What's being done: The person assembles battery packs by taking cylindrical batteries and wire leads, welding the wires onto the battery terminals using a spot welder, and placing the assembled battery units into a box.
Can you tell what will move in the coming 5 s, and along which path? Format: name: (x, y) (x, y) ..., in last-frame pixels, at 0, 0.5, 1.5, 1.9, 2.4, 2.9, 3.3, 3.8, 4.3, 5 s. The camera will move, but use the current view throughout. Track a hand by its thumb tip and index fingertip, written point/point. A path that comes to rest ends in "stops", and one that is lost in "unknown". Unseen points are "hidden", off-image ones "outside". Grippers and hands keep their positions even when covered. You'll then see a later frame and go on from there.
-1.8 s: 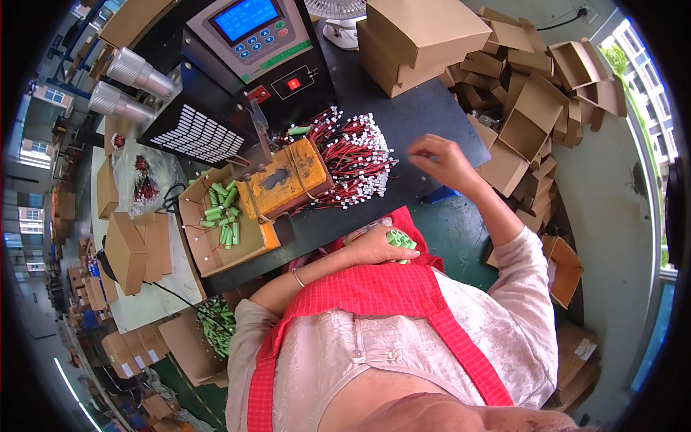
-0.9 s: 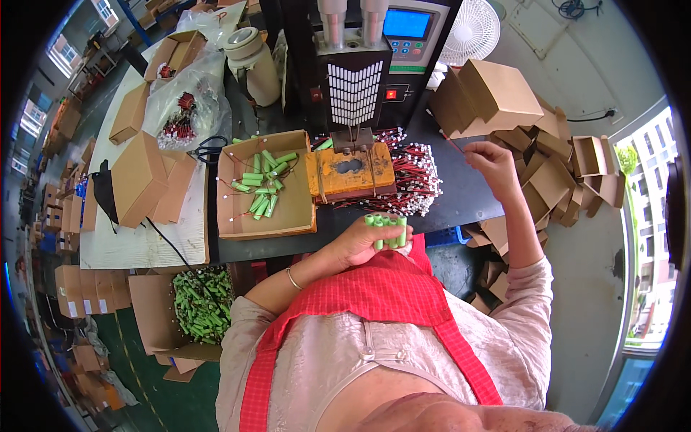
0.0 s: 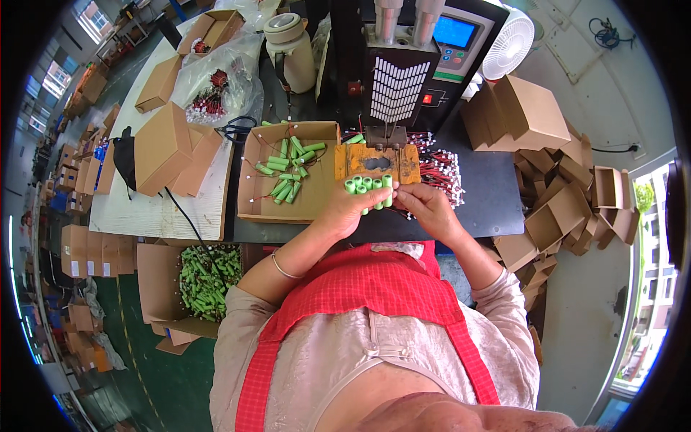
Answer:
bunch of green cylindrical batteries: (368, 189) (363, 165) (356, 198) (343, 167) (364, 163) (367, 165) (346, 165) (340, 161) (370, 163) (372, 161)
red and black wire lead: (395, 194) (396, 163) (379, 200) (403, 181) (399, 170) (399, 165) hidden hidden hidden hidden
red and black wire lead: hidden hidden hidden hidden hidden hidden hidden (454, 164) (394, 161) (391, 161)
left hand: (387, 190)/(390, 180) (377, 168)/(371, 155) (364, 184)/(371, 181) (357, 161)/(360, 151) (377, 167)/(370, 155) (380, 165)/(372, 155) (360, 164)/(352, 152) (361, 163)/(349, 155) (380, 165)/(374, 153) (381, 162)/(380, 150)
right hand: (401, 195)/(394, 193) (399, 167)/(396, 173) (390, 211)/(383, 203) (410, 189)/(409, 181) (400, 167)/(402, 168) (400, 165)/(399, 165) (420, 168)/(421, 162) (457, 167)/(459, 166) (399, 167)/(399, 172) (394, 166)/(396, 168)

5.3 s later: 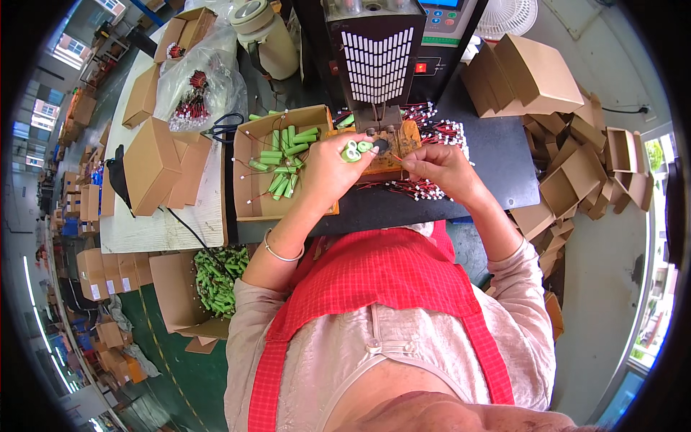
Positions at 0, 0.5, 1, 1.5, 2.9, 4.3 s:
bunch of green cylindrical batteries: (356, 150) (357, 149) (368, 144) (366, 144) (340, 161) (368, 146)
red and black wire lead: (397, 158) (390, 144) (394, 139) (389, 140) hidden hidden
red and black wire lead: hidden hidden hidden hidden (490, 105) (393, 140)
left hand: (372, 154)/(364, 144) (375, 154)/(369, 148) (382, 144)/(374, 138) (379, 145)/(370, 139) (351, 151)/(348, 139) (377, 149)/(371, 138)
right hand: (407, 163)/(404, 162) (400, 148)/(400, 151) (400, 146)/(399, 148) (398, 145)/(397, 145) (499, 133)/(499, 131) (395, 145)/(396, 154)

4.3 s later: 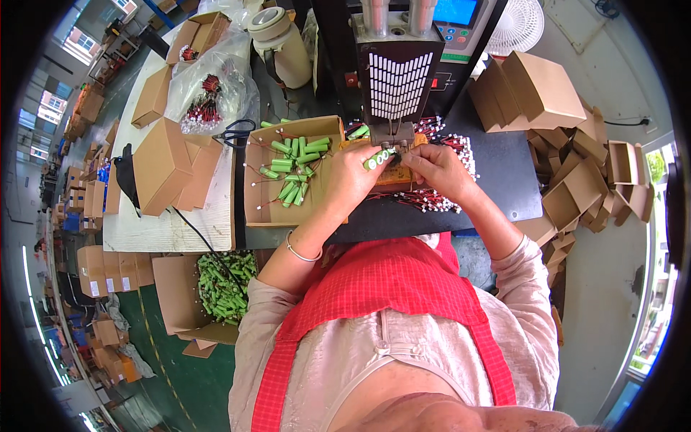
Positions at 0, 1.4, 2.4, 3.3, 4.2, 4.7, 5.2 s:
bunch of green cylindrical batteries: (379, 159) (372, 159) (355, 164) (379, 159) (370, 157) (376, 157) (314, 146)
red and black wire lead: hidden hidden (480, 162) hidden (406, 163) (403, 159) hidden
left hand: (387, 161)/(382, 151) (381, 160)/(376, 150) (369, 169)/(368, 155) (389, 163)/(383, 156) (384, 164)/(377, 148) (386, 161)/(381, 151) (329, 150)/(325, 136)
right hand: (405, 158)/(405, 166) (405, 157)/(402, 155) (483, 173)/(485, 176) unknown

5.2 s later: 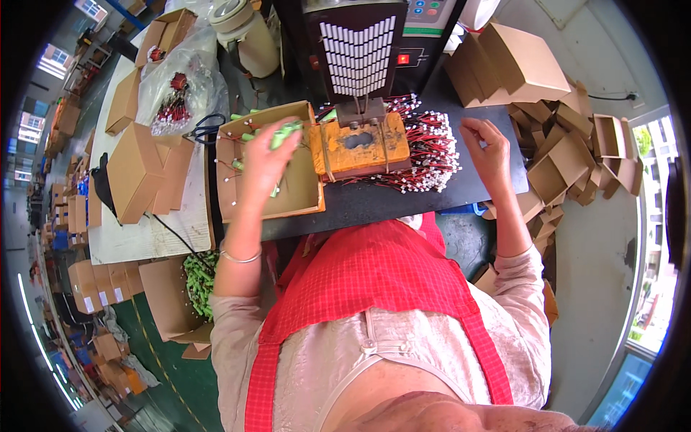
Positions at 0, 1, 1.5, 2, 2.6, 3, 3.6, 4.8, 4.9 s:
bunch of green cylindrical batteries: (284, 134) (357, 150) (359, 152) (344, 143) (332, 149) (345, 150) (353, 140) (342, 146) (342, 146)
red and black wire lead: hidden hidden (385, 187) hidden hidden hidden (379, 136) (381, 150) (381, 150)
left hand: (299, 136)/(295, 122) (373, 159)/(370, 137) (377, 157)/(377, 143) (362, 148)/(357, 132) (352, 154)/(348, 138) (361, 156)/(358, 137) (367, 142)/(358, 130) (351, 150)/(355, 136) (351, 150)/(355, 136)
right hand: (463, 131)/(463, 123) (467, 154)/(467, 153) (398, 179)/(397, 174) (373, 202)/(371, 197) (354, 206)/(358, 203) (359, 228)/(359, 217) (386, 140)/(387, 147) (395, 158)/(382, 165) (396, 156)/(382, 164)

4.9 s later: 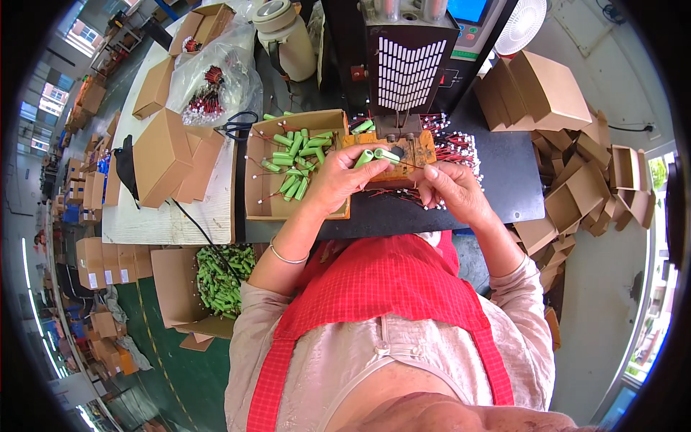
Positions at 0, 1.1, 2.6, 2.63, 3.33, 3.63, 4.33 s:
bunch of green cylindrical batteries: (375, 158) (382, 151) (378, 165) (382, 164) (386, 155) (392, 148) (385, 149)
red and black wire lead: hidden hidden (481, 155) (477, 169) (412, 157) (409, 151) (413, 158)
left hand: (383, 162)/(388, 149) (389, 157)/(386, 149) (386, 176)/(385, 154) (393, 175)/(391, 151) (394, 163)/(391, 144) (396, 156)/(392, 145) (386, 155)/(386, 145)
right hand: (426, 172)/(411, 179) (415, 156)/(397, 165) (487, 165)/(486, 166) (481, 170)/(479, 173) (418, 163)/(416, 171) (412, 156)/(413, 163) (418, 161)/(414, 165)

